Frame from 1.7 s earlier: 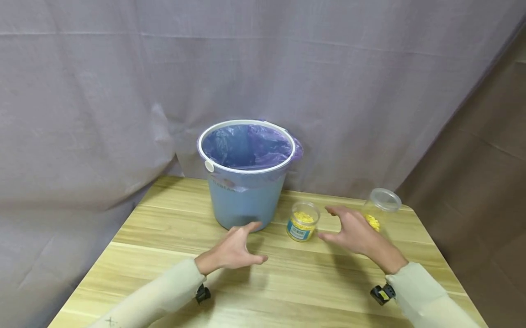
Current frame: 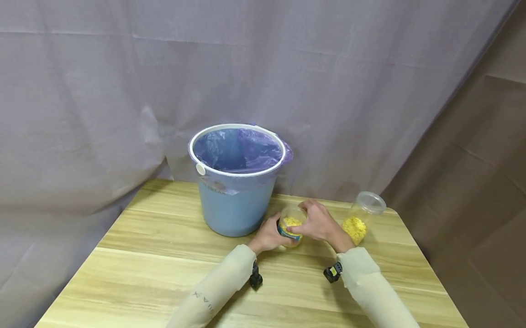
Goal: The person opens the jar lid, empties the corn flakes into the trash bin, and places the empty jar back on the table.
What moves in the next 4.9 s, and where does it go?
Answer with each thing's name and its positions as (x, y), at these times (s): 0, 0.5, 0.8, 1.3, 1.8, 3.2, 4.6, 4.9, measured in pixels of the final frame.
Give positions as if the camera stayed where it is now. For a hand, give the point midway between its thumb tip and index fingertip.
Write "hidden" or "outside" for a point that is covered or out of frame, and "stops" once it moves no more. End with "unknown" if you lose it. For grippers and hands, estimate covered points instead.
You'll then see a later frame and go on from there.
clear plastic jar with blue label: (291, 227) (289, 228) (284, 233) (274, 242) (269, 246) (267, 255) stops
clear round plastic lid: (294, 217) (292, 219) (288, 224) (278, 235) (273, 240) (273, 252) stops
left hand: (302, 228) (300, 230) (297, 234) (283, 244) (277, 249) (273, 260) stops
right hand: (302, 217) (299, 221) (295, 226) (283, 239) (278, 244) (283, 245) stops

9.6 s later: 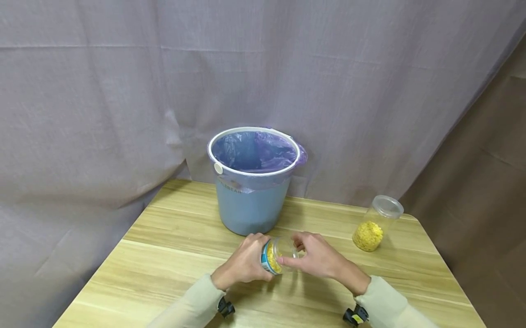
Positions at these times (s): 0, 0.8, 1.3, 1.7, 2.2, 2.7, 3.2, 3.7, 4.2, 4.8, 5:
clear round plastic lid: (286, 254) (288, 253) (289, 252) (288, 254) (288, 253) (290, 252) (306, 242) (323, 241) (327, 251) (325, 261) (326, 261)
right hand: (292, 251) (292, 251) (294, 251) (293, 248) (293, 253) (295, 250) (311, 239) (328, 239) (333, 248) (333, 265) (333, 265)

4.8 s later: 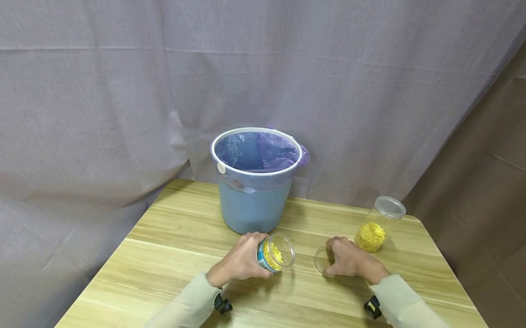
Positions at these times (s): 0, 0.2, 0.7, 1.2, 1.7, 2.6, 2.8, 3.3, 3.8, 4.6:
clear plastic jar with blue label: (275, 253) (275, 253) (275, 251) (276, 248) (277, 249) (279, 253) (280, 252) (293, 243) (311, 225) (324, 161)
left hand: (281, 257) (281, 257) (282, 255) (284, 250) (286, 250) (290, 255) (289, 254) (256, 231) (216, 191) (232, 148)
right hand: (335, 265) (335, 265) (323, 249) (299, 252) (288, 250) (284, 254) (286, 253) (300, 243) (319, 224) (330, 162)

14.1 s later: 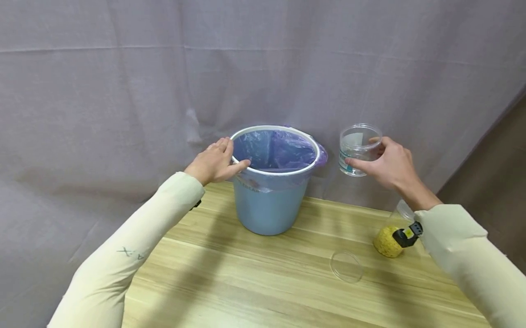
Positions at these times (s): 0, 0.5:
clear plastic jar with blue label: (359, 150) (344, 189)
right hand: (365, 153) (351, 191)

